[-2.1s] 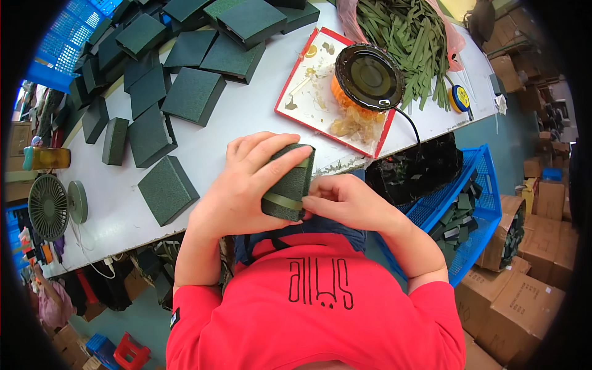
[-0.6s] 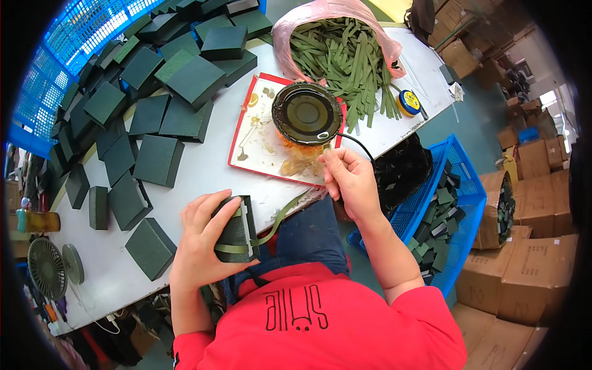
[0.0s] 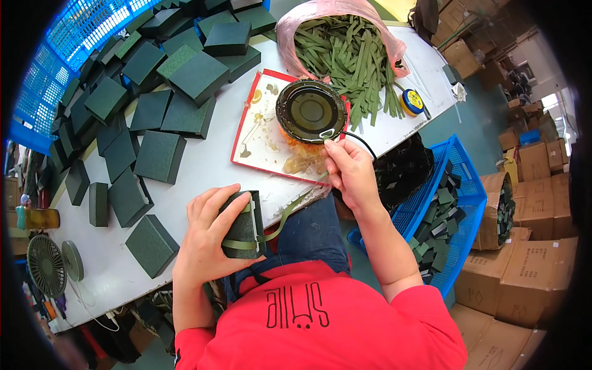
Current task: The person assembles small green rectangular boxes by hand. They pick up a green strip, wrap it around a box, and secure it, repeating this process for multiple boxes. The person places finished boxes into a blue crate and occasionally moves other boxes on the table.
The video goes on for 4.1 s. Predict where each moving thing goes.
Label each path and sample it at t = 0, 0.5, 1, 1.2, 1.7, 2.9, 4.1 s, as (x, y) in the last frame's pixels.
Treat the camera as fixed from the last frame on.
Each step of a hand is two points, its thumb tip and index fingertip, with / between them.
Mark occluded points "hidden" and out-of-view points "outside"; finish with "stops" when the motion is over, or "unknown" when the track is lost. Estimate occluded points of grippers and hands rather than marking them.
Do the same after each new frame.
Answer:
dark green box: (243, 225) (249, 234) (254, 240) (259, 238) (236, 236) (199, 225) (114, 279)
dark green box: (152, 245) (152, 245) (152, 245) (152, 245) (152, 245) (152, 245) (196, 226)
olive green ribbon strip: (290, 208) (289, 260) (292, 249) (291, 241) (290, 229) (273, 202) (97, 228)
left hand: (256, 254)/(246, 198) (265, 267)/(247, 194) (266, 265)/(263, 204) (262, 258)/(267, 205) (258, 263)/(234, 198) (230, 264)/(156, 198) (214, 237)/(192, 200)
right hand: (330, 141)/(324, 153) (283, 215)/(287, 219) (274, 218)/(287, 228) (275, 215)/(285, 226) (351, 160)/(337, 158) (404, 119)/(400, 117) (360, 79)/(361, 75)

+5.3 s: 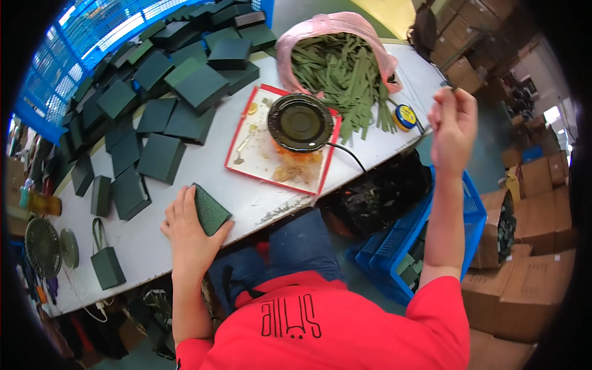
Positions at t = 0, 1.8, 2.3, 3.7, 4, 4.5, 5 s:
dark green box: (207, 211) (218, 216) (235, 234) (233, 240) (222, 241) (238, 237) (241, 237)
olive green ribbon strip: (427, 132) (312, 179) (257, 247) (297, 229) (300, 215) (295, 212) (298, 216)
left hand: (224, 227)/(192, 189) (237, 241)/(208, 188) (250, 261)/(235, 199) (250, 269)/(229, 209) (239, 269)/(219, 214) (252, 266)/(239, 211) (254, 267)/(242, 210)
right hand: (449, 90)/(447, 89) (312, 178)/(314, 183) (256, 248)/(268, 250) (336, 196)/(321, 190) (348, 174)/(335, 171) (326, 152)/(319, 163) (323, 151)/(321, 164)

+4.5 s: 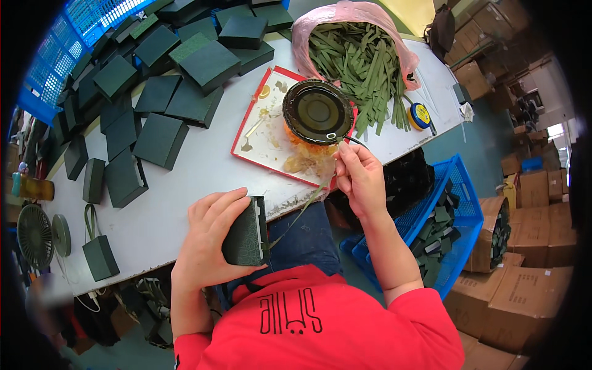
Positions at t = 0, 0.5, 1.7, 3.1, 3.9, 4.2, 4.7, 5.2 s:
dark green box: (245, 231) (248, 231) (254, 247) (185, 225) (188, 225) (194, 214) (159, 203) (193, 204)
olive green ribbon strip: (306, 205) (309, 210) (291, 251) (245, 203) (226, 169) (189, 145) hidden hidden
translucent glue stick: (254, 128) (254, 128) (254, 128) hidden (320, 111) (311, 108) stops
left hand: (257, 261)/(248, 203) (259, 263)/(252, 202) (258, 270)/(266, 215) (208, 253)/(171, 193) (187, 224)/(172, 192) (175, 213)/(168, 194) (172, 225)/(160, 230) (203, 230)/(192, 185)
right hand: (345, 145)/(335, 156) (341, 144)/(337, 156) (273, 226)/(283, 233) (254, 139)/(257, 136) (323, 106)/(329, 106) (381, 97)/(382, 97) (400, 129)/(406, 135) (366, 124)/(363, 119)

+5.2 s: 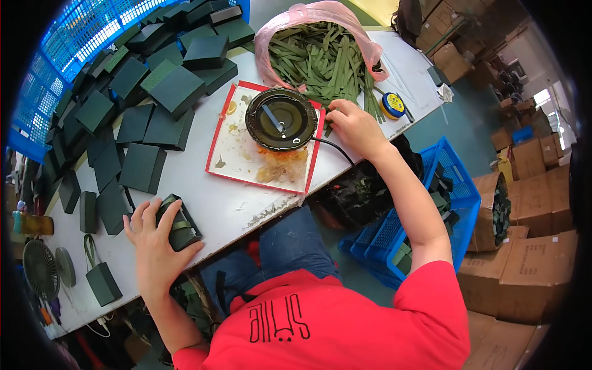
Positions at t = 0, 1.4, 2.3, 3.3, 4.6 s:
dark green box: (179, 224) hidden hidden (187, 226) (216, 236)
olive green ribbon strip: (328, 124) (334, 121) (370, 113) (309, 177) (244, 248)
right hand: (336, 122)/(333, 118) (338, 122)/(335, 111) (373, 105)/(367, 101) (310, 144)/(312, 153) (241, 251)/(257, 252)

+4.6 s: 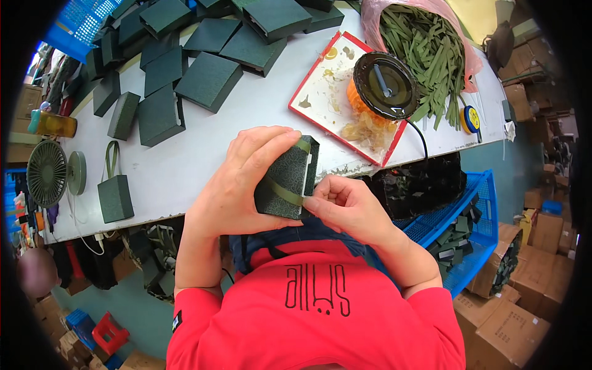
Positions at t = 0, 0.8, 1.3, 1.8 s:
dark green box: (287, 179) (280, 181) (277, 187) (257, 189)
olive green ribbon strip: (308, 201) (310, 200) (339, 192) (343, 183)
left hand: (295, 216)/(298, 136) (286, 213)/(287, 144) (283, 221)/(278, 150) (266, 223)/(256, 156)
right hand: (305, 203)/(319, 210) (334, 190)/(327, 183) (377, 177)/(361, 164) (409, 157)/(396, 147)

